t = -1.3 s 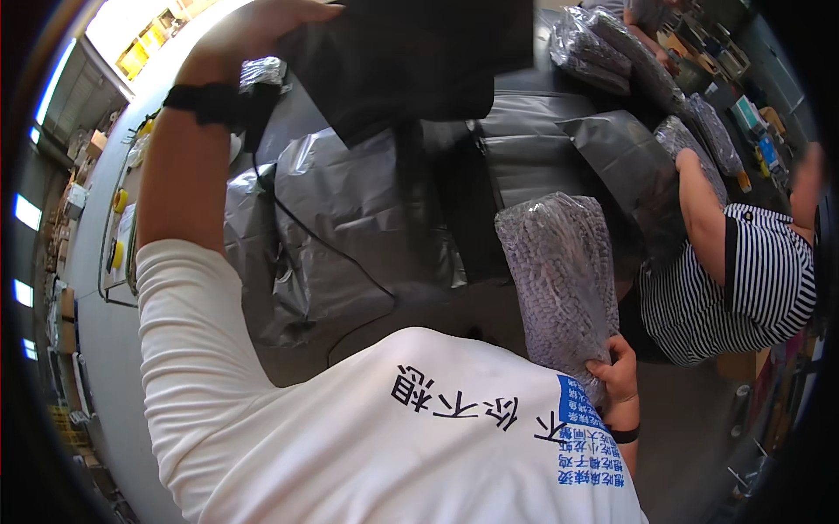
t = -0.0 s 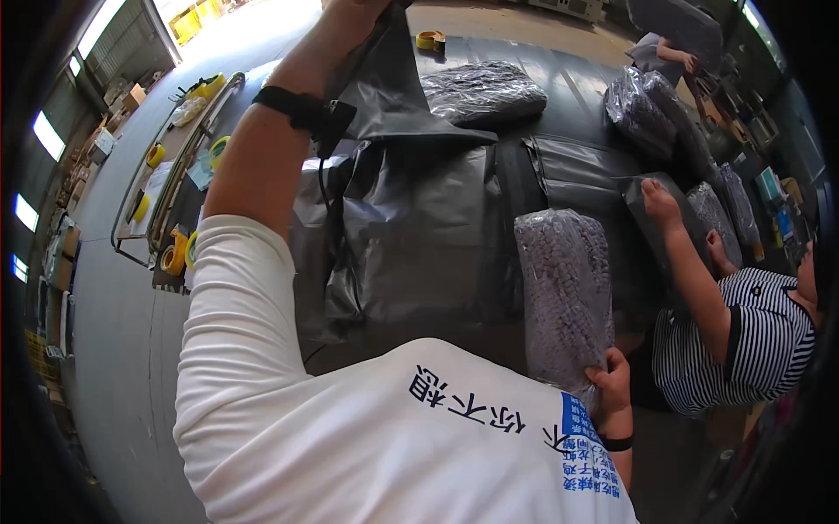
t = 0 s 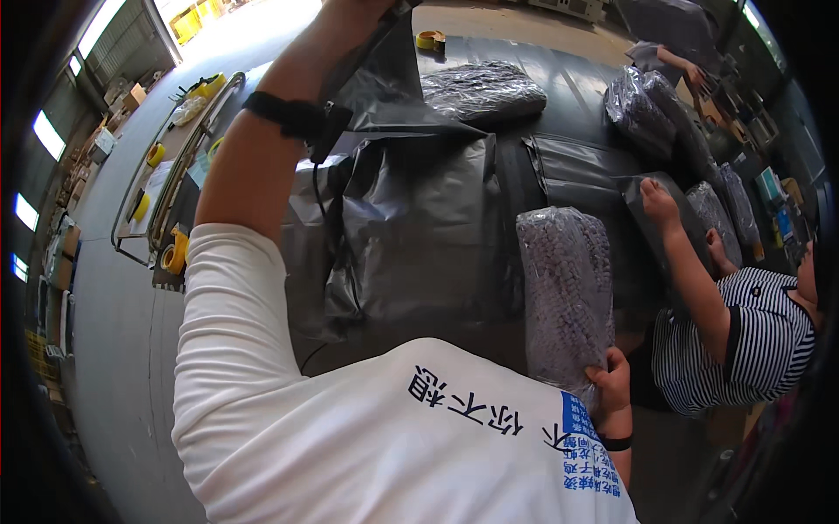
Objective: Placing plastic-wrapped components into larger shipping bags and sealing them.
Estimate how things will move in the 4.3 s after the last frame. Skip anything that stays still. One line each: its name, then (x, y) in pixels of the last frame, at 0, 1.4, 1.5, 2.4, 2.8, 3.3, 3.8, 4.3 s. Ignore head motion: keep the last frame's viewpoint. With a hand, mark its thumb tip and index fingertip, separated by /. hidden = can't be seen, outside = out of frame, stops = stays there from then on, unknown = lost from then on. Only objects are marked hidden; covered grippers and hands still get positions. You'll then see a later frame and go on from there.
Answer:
gray plastic shipping bag: (383, 86) (380, 197) (369, 193) (358, 198) (376, 206) (359, 228) (359, 214) (372, 206)
plastic-wrapped lavender knit bundle: (568, 295) (515, 291) (511, 286) (480, 294) (480, 312) (480, 345) (467, 322) (427, 331)
left hand: (405, 3)/outside (408, 268)/(401, 238) (404, 267)/(398, 244) (386, 238)/(388, 224) (470, 249)/(471, 230) (487, 305)/(489, 270) (416, 256)/(379, 235) (407, 277)/(341, 225)
right hand: (590, 371)/(594, 357) (564, 367)/(571, 352) (563, 365)/(570, 349) (544, 346)/(556, 326) (512, 328)/(523, 318) (493, 307)/(496, 300) (481, 288)/(486, 287) (446, 299)/(440, 260)

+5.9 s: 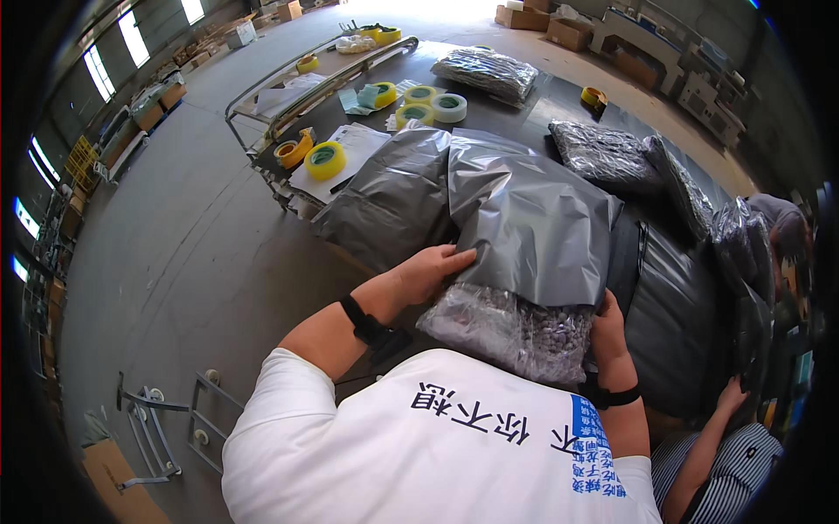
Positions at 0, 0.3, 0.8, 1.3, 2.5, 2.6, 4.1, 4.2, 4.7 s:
gray plastic shipping bag: (531, 223) (526, 266) (545, 199) (536, 229) (544, 245) (536, 246) (529, 279) (527, 280) (518, 280)
left hand: (472, 250)/(478, 257) (429, 347)/(440, 343) (491, 238)/(491, 233) (455, 248)/(462, 262) (472, 266)/(473, 259) (457, 284)/(459, 277) (404, 360)/(406, 356) (403, 362)/(406, 360) (407, 368)/(412, 364)
right hand: (582, 307)/(590, 284) (558, 405)/(565, 376) (607, 270)/(602, 271) (612, 339)/(605, 318) (599, 322)/(594, 318) (586, 337)/(583, 333) (592, 376)/(605, 359) (593, 371)/(609, 355) (410, 358)/(414, 349)

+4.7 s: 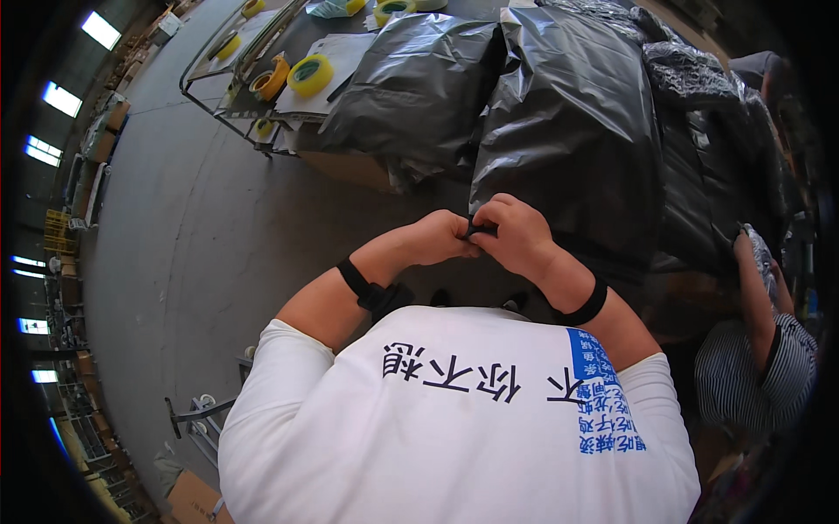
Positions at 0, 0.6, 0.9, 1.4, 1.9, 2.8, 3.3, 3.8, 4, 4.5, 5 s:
gray plastic shipping bag: (570, 131) (574, 129) (577, 130) (578, 131) (579, 126) (597, 95) (583, 87) (565, 94) (575, 88) (572, 93) (586, 63)
thin adhesive backing strip: (544, 246) (518, 256) (604, 313) hidden hidden hidden hidden hidden hidden hidden hidden
left hand: (476, 252)/(477, 249) (460, 202)/(467, 204) (454, 209)/(467, 207) (459, 161)/(496, 141) (466, 162)/(501, 152) (473, 61)/(482, 74) (484, 56)/(486, 62) (469, 88)/(465, 84) (509, 62)/(500, 40) (552, 105)/(527, 74) (541, 35)/(530, 16)
right hand: (480, 239)/(481, 228) (519, 281)/(529, 276) (586, 371)/(594, 368) (632, 284)/(658, 252) (637, 224)/(625, 205) (719, 168)/(691, 141) (680, 139)/(673, 144) (648, 151)/(654, 157) (651, 130)/(668, 112) (623, 132)/(639, 127) (620, 93)/(612, 88)

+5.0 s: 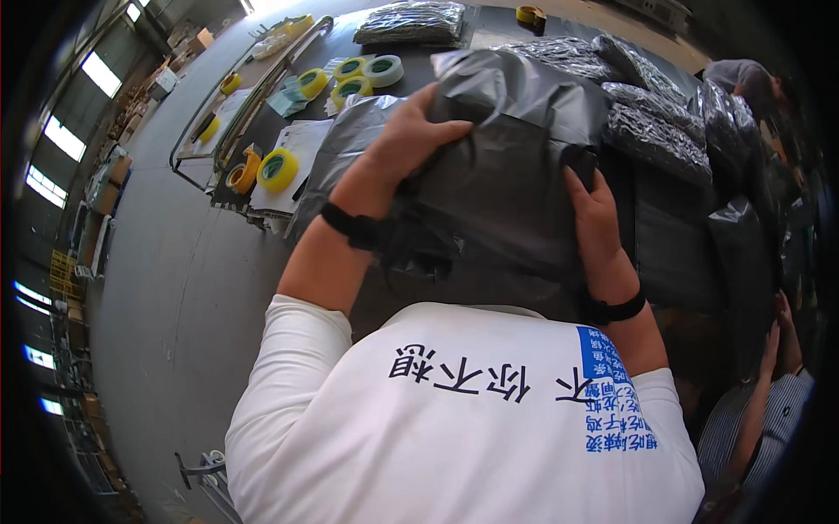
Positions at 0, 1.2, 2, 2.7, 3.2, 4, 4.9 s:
gray plastic shipping bag: (511, 157) (397, 127) (388, 153) stops
plastic-wrapped lavender knit bundle: (658, 131) (658, 131) (658, 131) (666, 135) (684, 211) (667, 208) (706, 268)
left hand: (468, 127)/(461, 100) (385, 169)/(356, 143) (608, 160)/(586, 133) (616, 111)/(613, 119) (666, 225)/(647, 215) (684, 273)/(666, 263) (662, 266)/(666, 239)
right hand: (564, 173)/(557, 165) (409, 217)/(417, 162) (670, 277)/(688, 263) (661, 290)/(677, 272) (698, 274)/(699, 267) (671, 238)/(680, 233) (716, 321)/(726, 315)

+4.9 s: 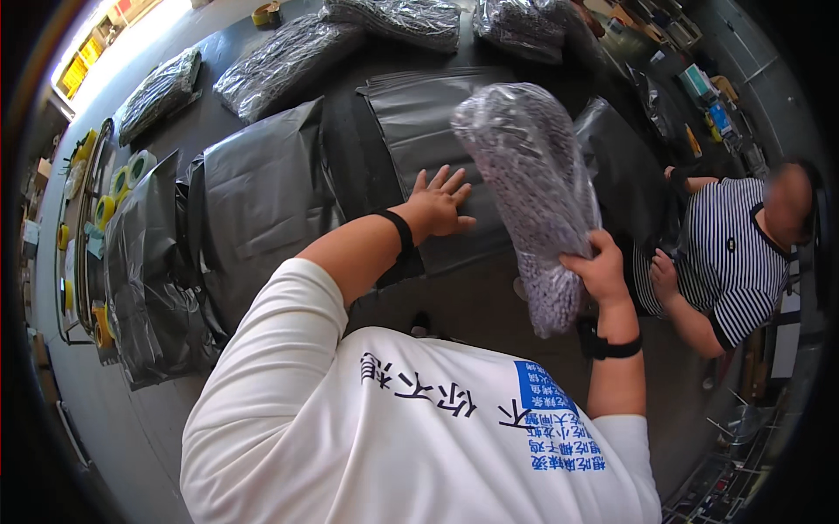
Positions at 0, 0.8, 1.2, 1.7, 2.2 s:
plastic-wrapped lavender knit bundle: (531, 196) (546, 257) (586, 248) (559, 265) (552, 279)
gray plastic shipping bag: (439, 157) (441, 146) (445, 183) (448, 164) (450, 162)
left hand: (468, 222)/(465, 186) (450, 221)/(476, 215) (481, 246)/(492, 248) (501, 256)/(535, 240) (482, 257)/(504, 224)
right hand: (564, 260)/(577, 245) (556, 322)/(566, 309) (586, 336)/(597, 303) (577, 343)/(583, 321) (572, 340)/(580, 332)

